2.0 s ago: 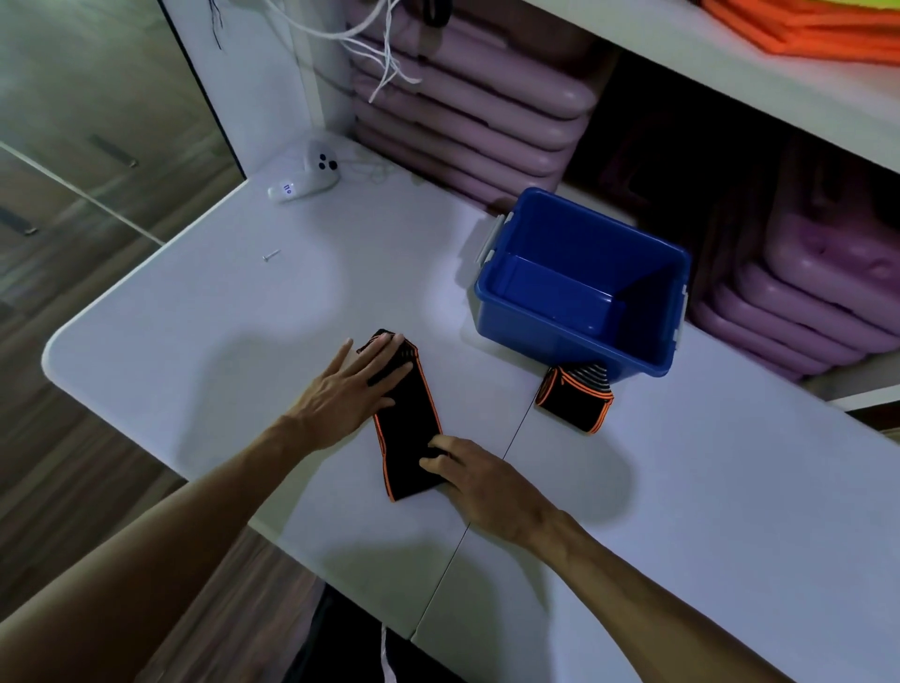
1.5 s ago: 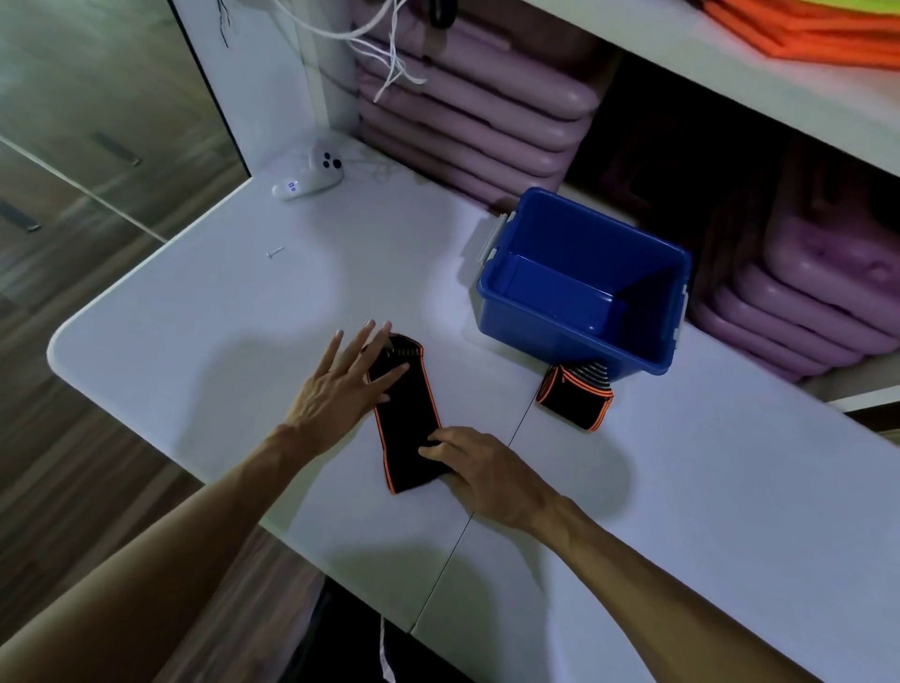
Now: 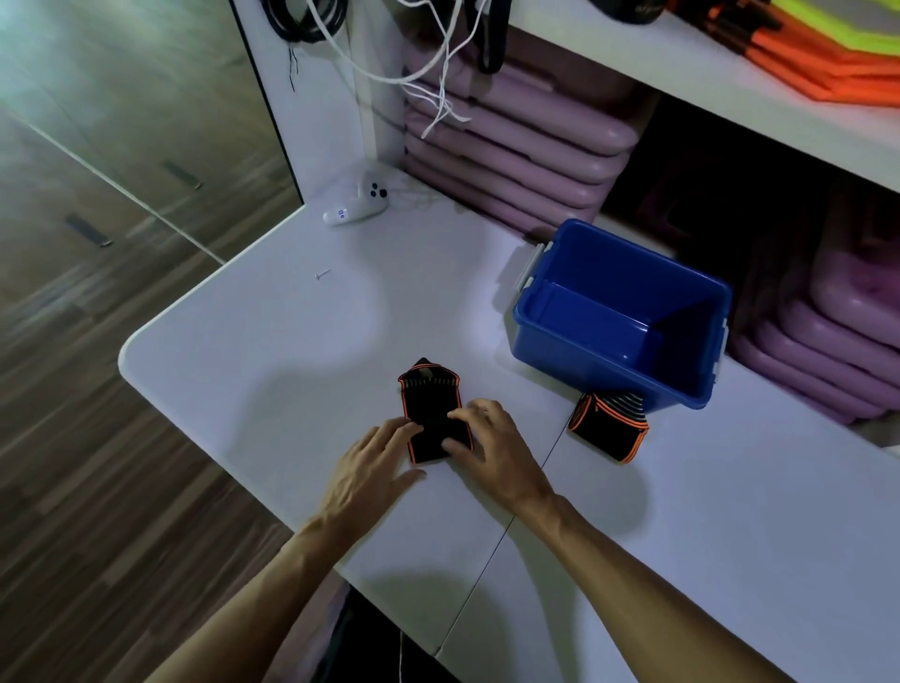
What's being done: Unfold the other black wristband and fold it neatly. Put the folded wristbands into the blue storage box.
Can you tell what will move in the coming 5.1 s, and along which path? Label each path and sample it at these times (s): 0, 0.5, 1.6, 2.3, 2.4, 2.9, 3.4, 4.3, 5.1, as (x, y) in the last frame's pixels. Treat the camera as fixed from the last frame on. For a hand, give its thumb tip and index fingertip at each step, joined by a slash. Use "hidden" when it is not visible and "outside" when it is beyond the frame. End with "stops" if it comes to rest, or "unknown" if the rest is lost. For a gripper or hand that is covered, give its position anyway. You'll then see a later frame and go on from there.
black wristband with orange trim: (433, 414) (432, 396) (544, 357) (573, 286) stops
black wristband with orange trim: (610, 427) (610, 427) (610, 427) (610, 427) (610, 427) (610, 427) (610, 419) (658, 298) (647, 289)
left hand: (427, 469)/(417, 431) (414, 399)/(408, 401) (527, 265)/(538, 249) (562, 253)/(573, 221) (564, 253)/(575, 220) (559, 255)/(577, 223) (548, 265)/(576, 231) (553, 263)/(576, 229) (575, 255)/(576, 229)
right hand: (444, 443)/(449, 415) (447, 394)/(453, 376) (550, 385)/(564, 351) (579, 307)/(589, 276) (578, 310)/(591, 275) (661, 365)/(683, 343) (601, 442)/(640, 411) (658, 334)/(678, 300) (637, 319)/(691, 271)

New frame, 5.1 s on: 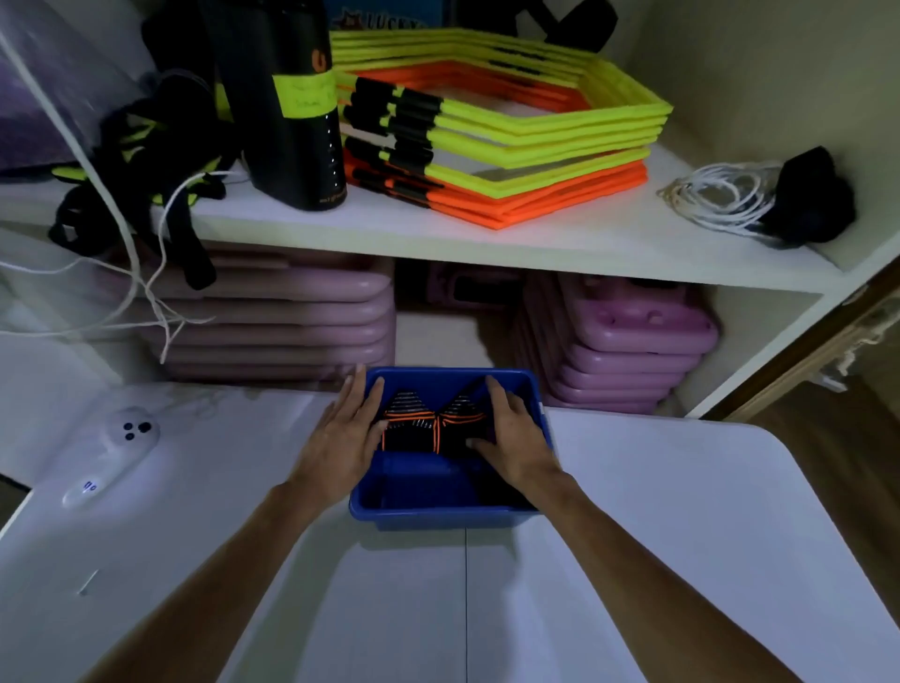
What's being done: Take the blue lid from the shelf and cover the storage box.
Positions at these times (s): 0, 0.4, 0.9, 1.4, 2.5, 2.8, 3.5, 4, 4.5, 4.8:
black wristband with orange trim: (463, 427) (500, 453) hidden hidden hidden hidden hidden hidden hidden hidden
blue lid with black handle: hidden hidden hidden outside (527, 336) (457, 445) (454, 436) (442, 452) stops
left hand: (384, 420)/(374, 385) (572, 197)/(560, 123) unknown
right hand: (471, 440)/(490, 375) (607, 206)/(638, 144) unknown

